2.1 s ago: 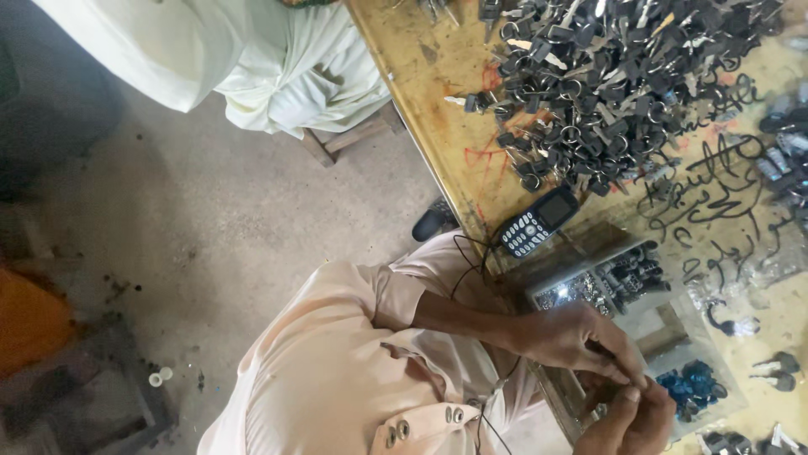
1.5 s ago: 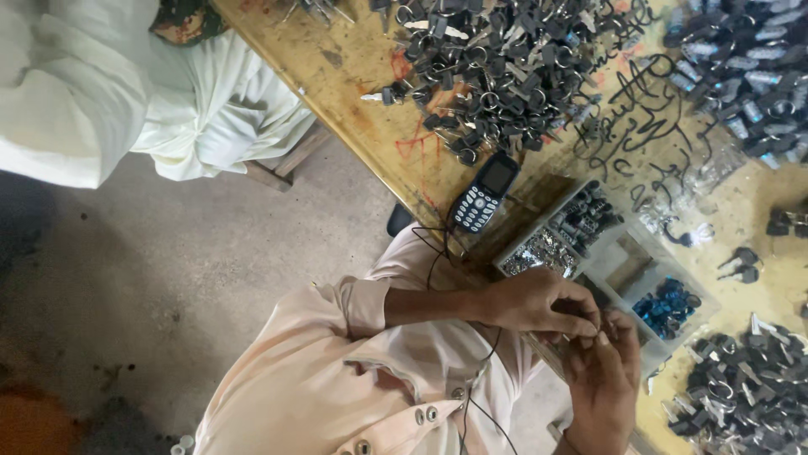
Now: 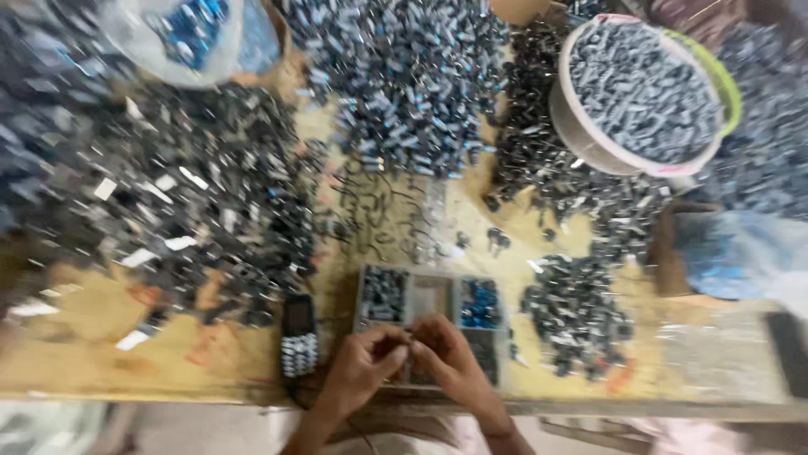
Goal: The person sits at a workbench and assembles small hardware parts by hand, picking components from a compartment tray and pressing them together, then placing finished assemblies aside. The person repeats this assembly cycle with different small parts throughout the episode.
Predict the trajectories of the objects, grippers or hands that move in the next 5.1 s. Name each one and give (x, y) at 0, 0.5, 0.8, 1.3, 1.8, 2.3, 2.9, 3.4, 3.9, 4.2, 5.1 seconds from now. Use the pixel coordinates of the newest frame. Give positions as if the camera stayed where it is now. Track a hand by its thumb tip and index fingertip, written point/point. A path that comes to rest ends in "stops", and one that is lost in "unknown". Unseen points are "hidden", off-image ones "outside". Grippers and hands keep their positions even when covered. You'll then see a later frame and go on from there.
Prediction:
tiny metal shutter piece: hidden (451, 377) (437, 385) (439, 398) hidden hidden hidden hidden (480, 422) (469, 404) (447, 362)
left hand: (404, 351)/(409, 346) (444, 389)/(445, 378) (430, 394)/(436, 388) (433, 400)/(436, 390) outside/(107, 439) (447, 406)/(458, 389) (459, 419)/(463, 410) (473, 428)/(475, 417) (468, 432)/(481, 429) (464, 419)/(476, 406) (441, 371)/(451, 361)
right hand: (414, 346)/(415, 336) (459, 383)/(457, 368) (449, 380)/(441, 369) (485, 376)/(490, 376) (501, 370)/(502, 365) (470, 400)/(471, 387) (477, 398)/(476, 389) (498, 410)/(498, 399) (482, 436)/(485, 405) (477, 414)/(475, 389) (494, 340)/(492, 334)

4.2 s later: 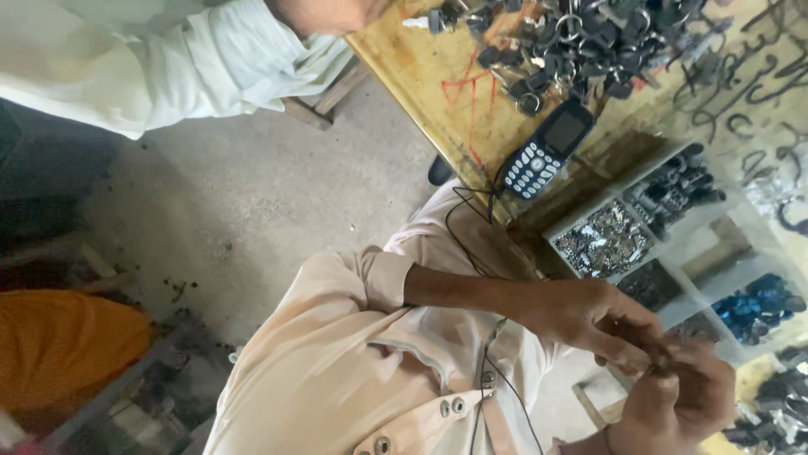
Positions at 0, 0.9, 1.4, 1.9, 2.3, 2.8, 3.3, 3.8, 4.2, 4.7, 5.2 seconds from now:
grey lock cylinder: hidden hidden hidden hidden (733, 222) (633, 349) (621, 340) (616, 344) (621, 334) (635, 345) (625, 349)
blue lock cap: hidden hidden hidden hidden hidden hidden hidden hidden hidden (647, 358) (627, 356)
tiny metal shutter piece: (656, 363) (668, 308) (659, 319) (649, 330) (641, 340) (630, 340) (617, 333) hidden hidden hidden hidden
left hand: (641, 368)/(654, 369) (655, 309)/(668, 310) (658, 306)/(672, 307) (625, 337)/(627, 338) (635, 329)/(642, 331) (624, 338)/(619, 334) (615, 339)/(600, 329) (618, 342)/(602, 331) (611, 336)/(629, 328) (601, 338)/(629, 343) (597, 356)/(617, 350)
right hand: (667, 383)/(671, 357) (728, 337)/(727, 329) (680, 304)/(683, 303) (718, 260)/(725, 262) (724, 230)/(741, 228) (636, 355)/(653, 342) (632, 356)/(645, 337) (624, 357)/(639, 340) (718, 332)/(731, 328) (667, 367)/(672, 347) (641, 366)/(642, 350)

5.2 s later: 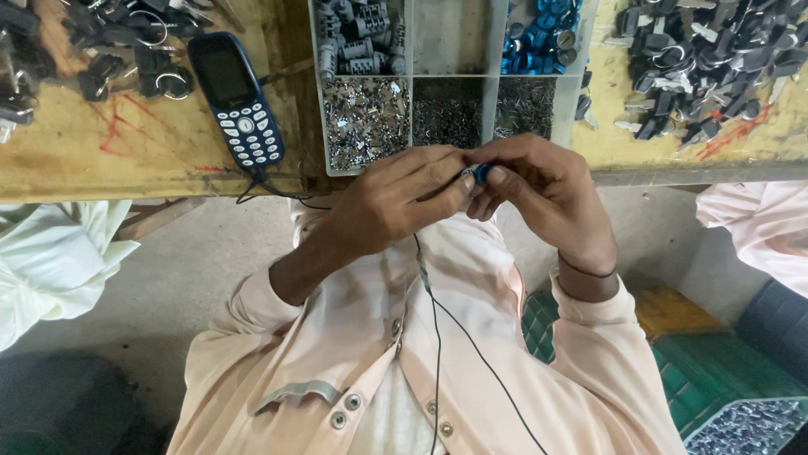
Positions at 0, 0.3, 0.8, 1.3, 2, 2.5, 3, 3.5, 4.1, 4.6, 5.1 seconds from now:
blue lock cap: (481, 172) (463, 177) (475, 188) (469, 190) hidden hidden hidden hidden hidden hidden hidden
black-headed keys on a ring: (585, 110) (585, 110) (590, 120) (505, 173) hidden hidden hidden hidden hidden hidden hidden
tiny metal shutter piece: hidden hidden hidden hidden hidden hidden hidden hidden (449, 165) (446, 166) (467, 175)
left hand: (456, 201)/(458, 184) (452, 197)/(458, 175) (460, 190)/(477, 171) (458, 194)/(464, 167) (396, 160)/(383, 149) (350, 155)/(365, 126) (417, 155)/(427, 131) (434, 167)/(446, 141) (440, 172)/(443, 164) (442, 170)/(441, 160) (453, 176)/(466, 170)
right hand: (497, 169)/(487, 154) (478, 179)/(485, 173) (590, 119)/(609, 106) (483, 187)/(523, 177) (503, 134)/(508, 89) (449, 139)/(461, 129) (482, 137)/(469, 143) (466, 162)/(456, 167) (460, 163)/(464, 146) (531, 131)/(541, 125) (479, 173)/(493, 170)

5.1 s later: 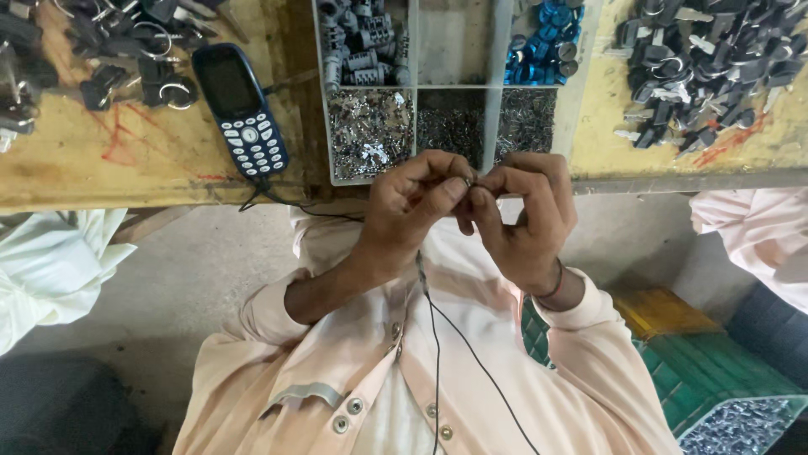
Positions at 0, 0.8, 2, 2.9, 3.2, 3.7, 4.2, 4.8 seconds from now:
grey lock cylinder: hidden hidden hidden hidden (379, 18) (421, 103) (456, 175) (449, 185)
tiny metal shutter piece: (468, 182) (471, 178) (452, 212) (423, 167) (433, 163) (433, 182) (448, 181) (441, 184)
left hand: (455, 184)/(467, 176) (459, 185)/(463, 177) (447, 220)/(454, 215) (414, 170)/(423, 166) (420, 162)/(428, 158) (421, 182)/(428, 178) (442, 188)/(435, 185) (442, 190)/(428, 191)
right hand: (480, 180)/(494, 178) (488, 176)/(479, 178) (452, 222)/(463, 210) (409, 47)/(415, 26) (394, 36)/(402, 6) (473, 173)/(463, 135) (469, 172)/(454, 157) (464, 184)/(450, 164)

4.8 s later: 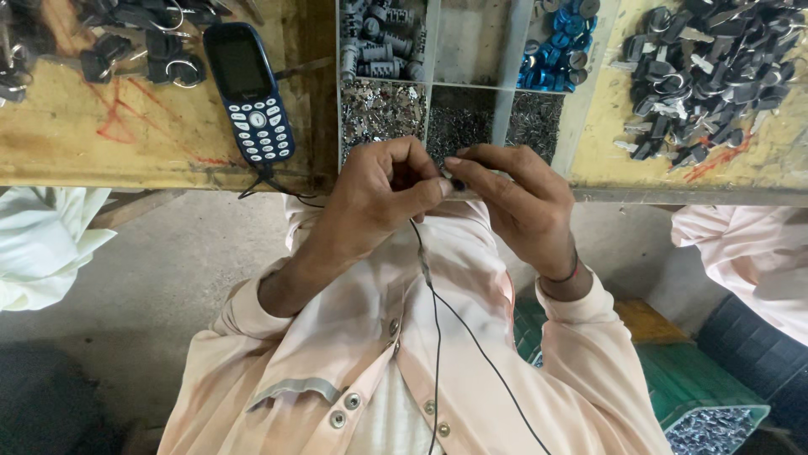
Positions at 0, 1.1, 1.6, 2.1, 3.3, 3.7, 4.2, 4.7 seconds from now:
grey lock cylinder: (454, 183) (454, 162) (467, 184) (456, 196) (446, 181) (451, 185) (457, 190) (520, 155)
blue lock cap: hidden (558, 57) (479, 187) (463, 196) (461, 183) (465, 187) (466, 191) (523, 161)
black-headed keys on a ring: hidden hidden hidden hidden (587, 153) (532, 191) (503, 196) (541, 173)
left hand: (448, 188)/(433, 188) (448, 179)/(459, 167) (458, 205)/(459, 191) (458, 205)/(476, 181) (450, 189)/(471, 165) (454, 194)/(473, 168) (455, 199)/(463, 172) (408, 167)/(398, 138)
right hand: (469, 184)/(457, 162) (574, 58)/(585, 61) (497, 192)/(488, 177) (465, 206)/(464, 163) (589, 173)/(585, 139) (565, 176)/(533, 177) (498, 185)/(494, 163) (602, 145)/(635, 89)

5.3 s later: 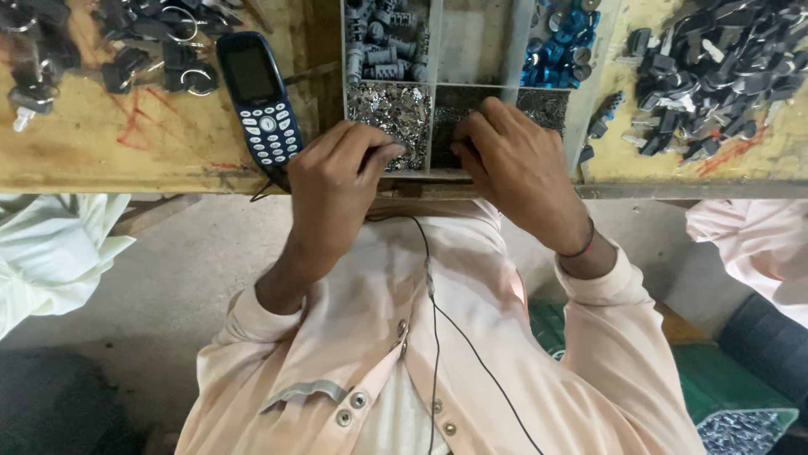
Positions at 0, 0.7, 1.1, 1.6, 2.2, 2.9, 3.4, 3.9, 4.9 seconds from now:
grey lock cylinder: hidden hidden hidden hidden hidden hidden hidden (477, 171) (473, 189)
tiny metal shutter piece: hidden (483, 155) (477, 169) (466, 177) (478, 175) (468, 196) (455, 181) (465, 186) (462, 191)
left hand: (398, 148)/(382, 143) (470, 162)/(478, 146) (464, 172)/(467, 157) (456, 179)/(459, 169) (471, 179)/(471, 167) (460, 205)/(463, 194) (445, 185)/(449, 179) (463, 190)/(454, 185) (460, 197)/(446, 196)
right hand: (460, 148)/(470, 138) (498, 152)/(480, 151) (489, 165)/(492, 154) (531, 137)/(545, 134) (503, 175)/(514, 164) (465, 212)/(479, 195) (419, 15)/outside (471, 180)/(478, 157) (477, 186)/(474, 164)

